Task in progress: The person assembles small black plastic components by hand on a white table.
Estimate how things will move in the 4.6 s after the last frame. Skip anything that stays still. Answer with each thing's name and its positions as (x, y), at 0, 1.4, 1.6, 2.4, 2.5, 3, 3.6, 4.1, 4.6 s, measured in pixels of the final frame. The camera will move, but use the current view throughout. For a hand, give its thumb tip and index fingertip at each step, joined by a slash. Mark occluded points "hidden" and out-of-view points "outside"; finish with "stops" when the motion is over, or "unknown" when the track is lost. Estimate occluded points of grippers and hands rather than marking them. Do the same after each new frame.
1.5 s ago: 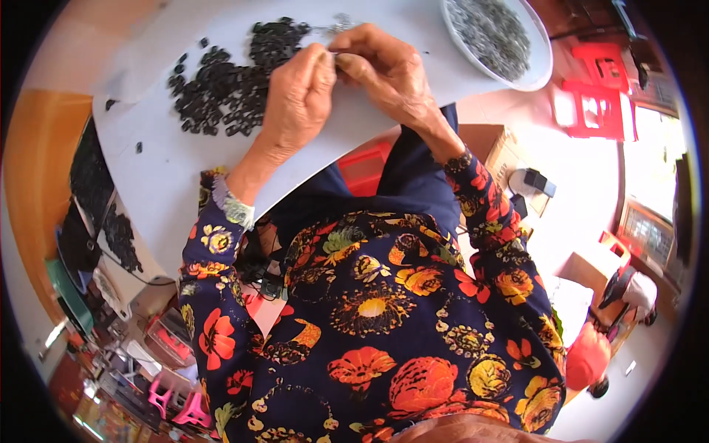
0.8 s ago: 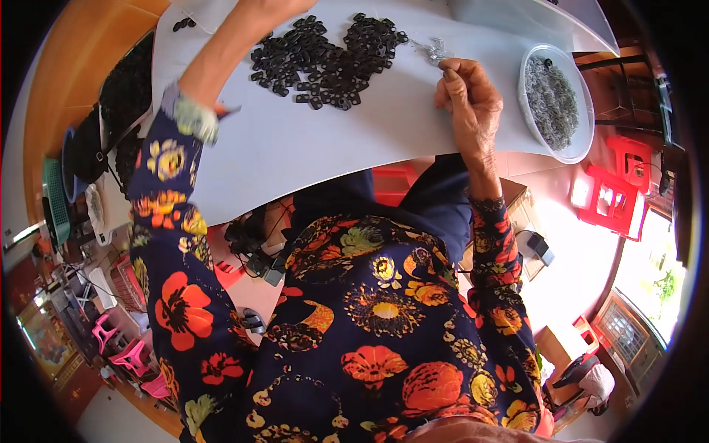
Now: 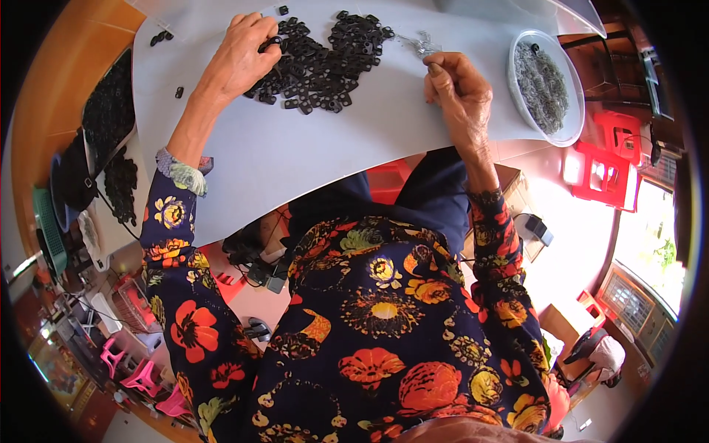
black oval plastic shell: (269, 44) (382, 89) hidden hidden hidden hidden (379, 86) stops
left hand: (272, 44)/(264, 40) (379, 114)/(397, 97) (381, 118)/(399, 102) (382, 114)/(397, 99) (381, 114)/(396, 99) (379, 103)/(395, 93) (365, 42)/(380, 32) (359, 41)/(372, 34) (362, 40)/(375, 29)
right hand: (434, 65)/(427, 62) (399, 25)/(411, 32) (410, 19)/(418, 27) (405, 24)/(410, 28) (406, 20)/(411, 25) (409, 20)/(411, 22) (407, 63)/(407, 57) (413, 52)/(410, 45) (417, 50)/(412, 44)

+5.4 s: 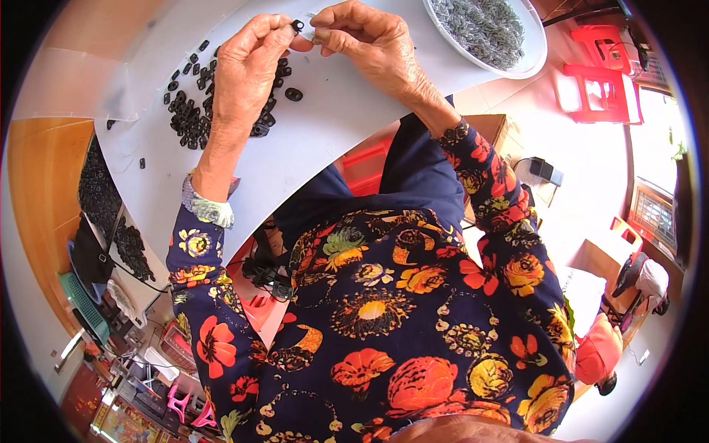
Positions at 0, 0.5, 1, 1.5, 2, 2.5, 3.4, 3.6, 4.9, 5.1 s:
small black plastic insert: (297, 25) (308, 33) (311, 39) (316, 41) (319, 40) (313, 40) (316, 42) (310, 37) (317, 34) (318, 39)
left hand: (288, 27)/(298, 27) (301, 37)/(316, 38) (309, 43)/(319, 49) (313, 43)/(324, 45) (314, 45)/(323, 47) (312, 48)/(323, 46) (313, 46)/(326, 42) (296, 42)/(314, 39) (265, 35)/(267, 35) (281, 84)/(286, 71)
right hand: (324, 35)/(313, 25) (329, 27)/(320, 17) (328, 26)/(320, 13) (327, 32)/(317, 20) (325, 31)/(322, 35) (322, 33)/(320, 33) (321, 28)/(322, 38) (323, 26)/(315, 29) (325, 25)/(322, 34) (324, 33)/(316, 32)

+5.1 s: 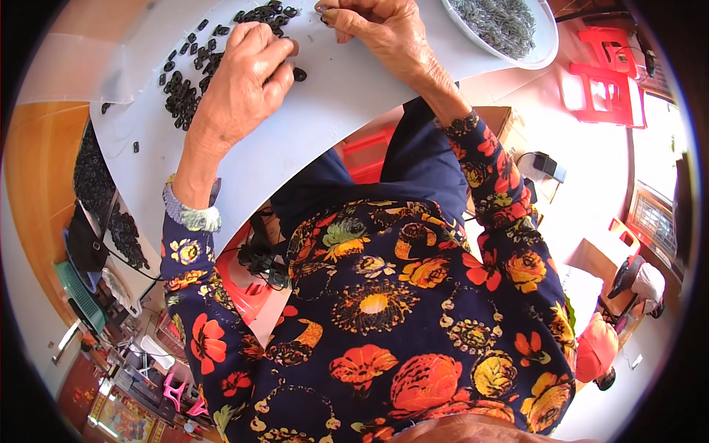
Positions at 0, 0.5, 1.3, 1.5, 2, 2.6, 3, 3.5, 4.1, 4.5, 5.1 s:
black oval plastic shell: (299, 74) (299, 74) (312, 46) (321, 37) (303, 21) (306, 13) (316, 4) (316, 7) (314, 15) (319, 22) (324, 21)
left hand: (283, 63)/(289, 50) (297, 75)/(299, 53) (316, 59)/(308, 46) (318, 48)/(313, 37) (292, 18)/(299, 6) (300, 4)/outside (310, 8)/(314, 19) (308, 8)/(311, 23) (303, 10)/(298, 27) (304, 15)/(297, 30) (311, 16)/(302, 35)
right hand: (331, 11)/(322, 11) (331, 13)/(321, 14) (328, 15)/(321, 12) (324, 18)/(316, 18) (323, 18)/(316, 16) (326, 24)/(318, 2) (334, 7)/outside (330, 17)/outside (312, 39)/(311, 6) (312, 44)/(318, 11) (316, 40)/(324, 13)

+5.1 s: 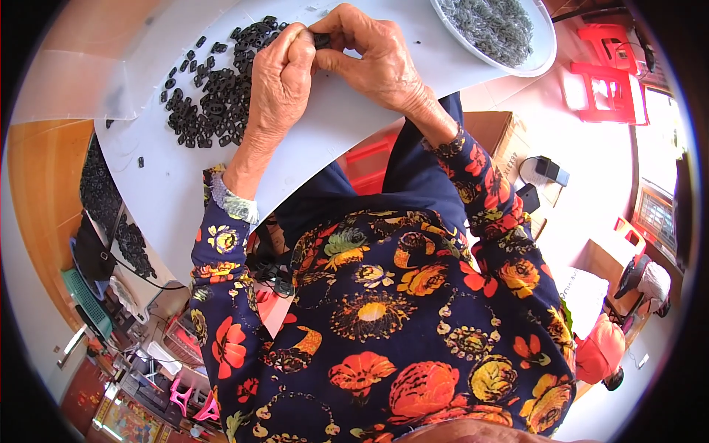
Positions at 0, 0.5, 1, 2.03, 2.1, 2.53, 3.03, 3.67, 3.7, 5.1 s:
black oval plastic shell: (321, 40) (322, 42) (333, 27) hidden hidden hidden hidden hidden hidden hidden
left hand: (310, 33)/(302, 52) (310, 32)/(305, 48) (332, 34)/(325, 38) (239, 99)/(235, 85) (251, 101)/(247, 83) (253, 71)/(254, 51) (194, 78)/(189, 75) (201, 61)/(196, 61) (198, 63)/(193, 63) (334, 81)/(339, 79)
right hand: (315, 57)/(321, 30) (319, 56)/(320, 35) (333, 22)/(325, 20) (357, 23)/(349, 23) (360, 24)/(352, 24) (369, 23)/(362, 21) (372, 25)/(363, 22) (363, 29)/(356, 25) (360, 30)/(352, 26) (319, 18)/(308, 15)

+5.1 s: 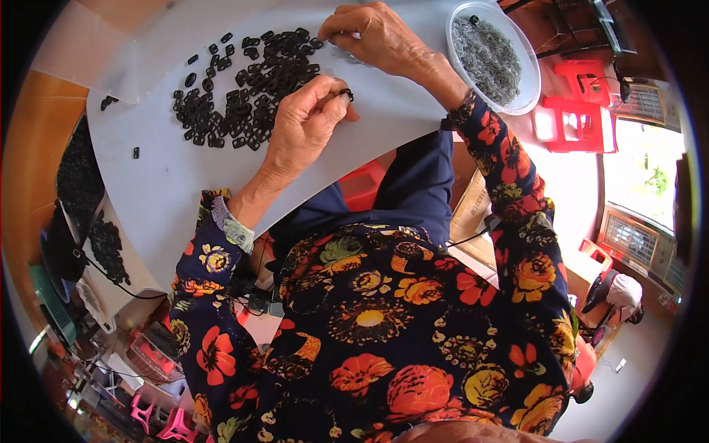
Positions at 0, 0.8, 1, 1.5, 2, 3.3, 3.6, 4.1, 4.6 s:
small black plastic insert: (347, 94) (360, 109) (364, 115) (358, 110) (339, 90) (338, 88) (333, 82) (333, 83) (328, 79)
left hand: (345, 99)/(349, 97) (354, 117)/(357, 108) (357, 124)/(361, 112) (354, 115)/(359, 112) (336, 92)/(344, 95) (335, 92)/(345, 92) (327, 89)/(337, 86) (329, 89)/(338, 87) (324, 86)/(335, 82)
right hand: (337, 36)/(326, 32) (332, 37)/(332, 37) (340, 44)/(337, 46) (341, 74)/(333, 63) (360, 74)/(352, 70) (348, 82)/(344, 82) (344, 71)/(341, 72) (338, 72)/(338, 76) (335, 70)/(335, 74)

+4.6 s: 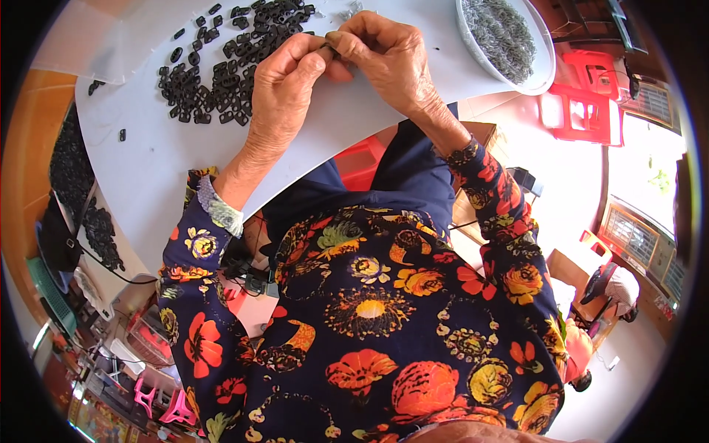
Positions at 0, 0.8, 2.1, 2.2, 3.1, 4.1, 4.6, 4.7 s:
small black plastic insert: (329, 48) (340, 43) (343, 50) (333, 53) (336, 46) (343, 44) stops
black oval plastic shell: (176, 54) hidden (273, 32) (299, 28) (344, 23) (350, 29) stops
left hand: (324, 54)/(337, 51) (327, 45)/(338, 47) (265, 27)/(273, 22) (290, 20)/(299, 19) (337, 10)/(340, 9) (340, 19)/(334, 34) (343, 25)/(333, 33) (347, 25)/(334, 33)
right hand: (336, 38)/(337, 42) (346, 34)/(344, 37) (351, 46)/(351, 36) (345, 50)/(344, 40) (355, 49)/(350, 16) (355, 41)/(351, 20) stops

